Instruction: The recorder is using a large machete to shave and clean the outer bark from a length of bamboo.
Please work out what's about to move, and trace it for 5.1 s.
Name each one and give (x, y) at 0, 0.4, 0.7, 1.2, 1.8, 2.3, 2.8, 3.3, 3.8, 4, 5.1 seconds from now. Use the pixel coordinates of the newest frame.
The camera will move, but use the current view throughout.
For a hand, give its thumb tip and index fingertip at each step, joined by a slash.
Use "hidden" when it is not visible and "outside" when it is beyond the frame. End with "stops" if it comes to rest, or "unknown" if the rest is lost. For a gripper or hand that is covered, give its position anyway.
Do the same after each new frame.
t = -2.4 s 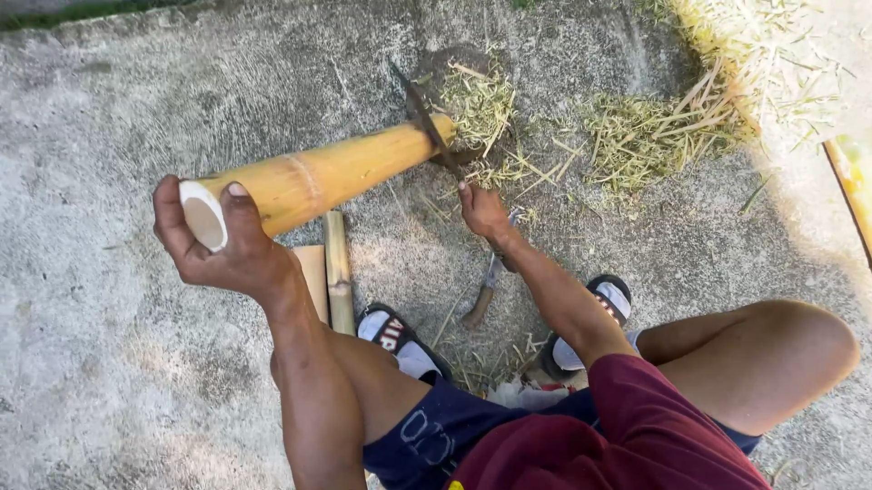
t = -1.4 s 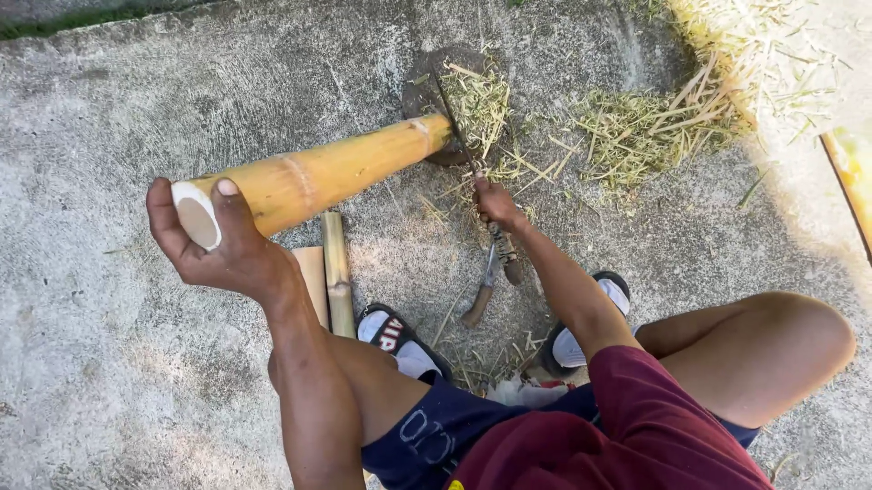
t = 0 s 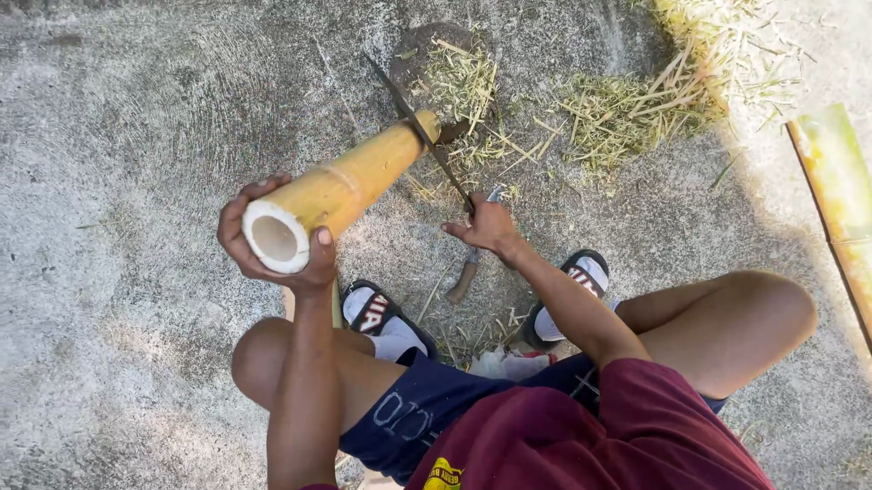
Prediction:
thick yellow bamboo tube: (341, 189) (327, 185) (328, 184) (319, 184) (319, 184) (315, 180) (313, 181) (306, 176) (312, 180) (310, 185) (305, 170)
long dark machete: (425, 137) (415, 127) (419, 129) (456, 142) (451, 141) (428, 127) (456, 138) (435, 135) (455, 140) (422, 141) (448, 128)
left hand: (323, 235)/(241, 197) (294, 237)/(214, 212) (285, 231)/(206, 206) (282, 237)/(204, 214) (285, 234)/(206, 212) (278, 228)/(202, 207) (269, 220)/(195, 204) (259, 219)/(186, 209) (265, 219)/(193, 213) (258, 213)/(186, 209) (255, 211)/(184, 210)
right hand: (451, 223)/(472, 215) (470, 204)/(472, 199) (475, 202)/(473, 199) (479, 199)/(479, 197) (481, 202)/(481, 196) (480, 206)/(486, 199) (485, 200)/(486, 196) (478, 207)/(481, 199) (481, 201)/(485, 198) (474, 201)/(479, 198) (475, 196)/(476, 191)

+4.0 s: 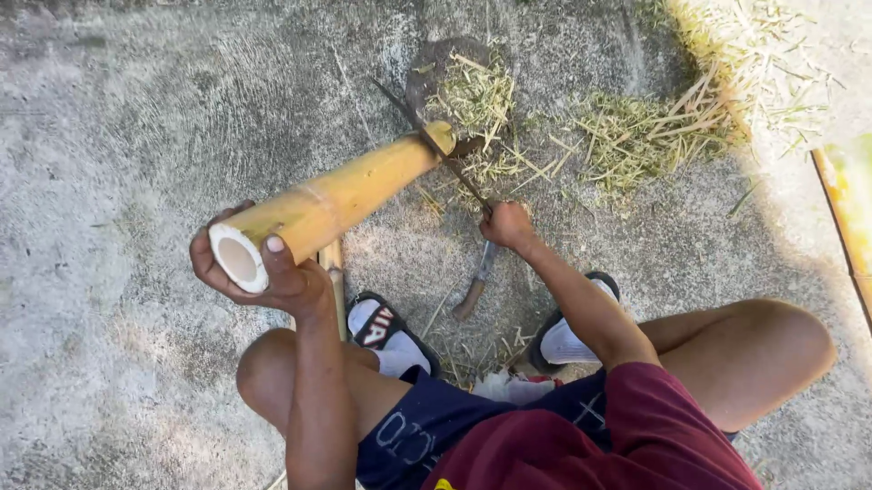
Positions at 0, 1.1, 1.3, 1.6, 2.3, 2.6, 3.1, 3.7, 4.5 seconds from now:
long dark machete: (436, 148) (464, 136) (438, 135) (461, 143) (449, 148) (462, 150) (458, 132) (460, 146) (474, 147)
left hand: (269, 234)/(197, 224) (266, 231)/(195, 226) (264, 230)/(195, 228) (264, 230)/(194, 230) (274, 239)/(204, 232) (282, 247)/(208, 239) (287, 245)/(210, 237) (302, 256)/(218, 238) (308, 262)/(224, 241)
right hand: (486, 212)/(491, 208) (487, 206)/(489, 202) (492, 209)/(492, 209) (491, 211)/(497, 207) (495, 214)/(496, 212) (500, 210)/(500, 207) (490, 207)/(499, 202) (500, 206)/(500, 203) (506, 201)/(507, 196)

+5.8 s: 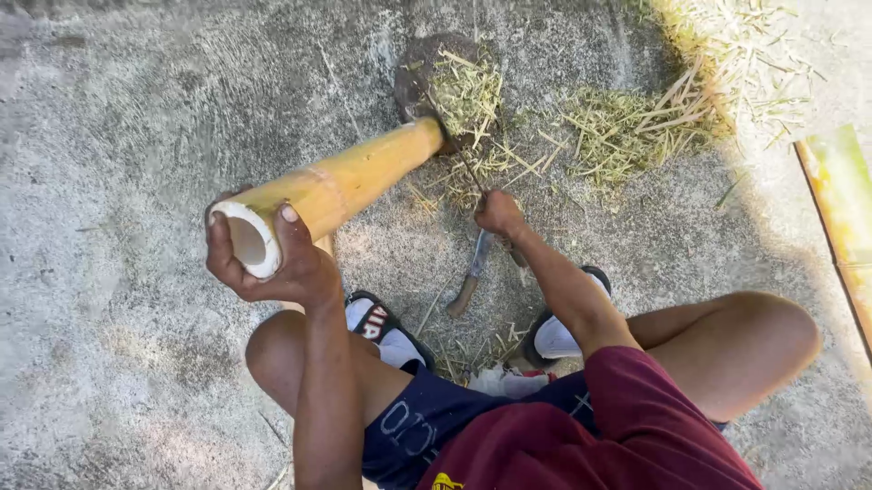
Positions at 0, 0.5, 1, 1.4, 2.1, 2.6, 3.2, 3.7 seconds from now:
thick yellow bamboo tube: (330, 188) (321, 189) (316, 181) (315, 187) (313, 184) (312, 176) (315, 174) (313, 181)
long dark machete: (461, 151) (462, 150) (444, 141) (442, 140) (436, 137) (441, 138) (433, 133) (462, 147)
left hand: (285, 213)/(222, 220) (256, 200)/(202, 211) (241, 203)/(188, 212) (237, 204)/(187, 211) (235, 199)/(183, 211) (230, 200)/(182, 212) (240, 193)/(189, 202) (248, 204)/(225, 229)

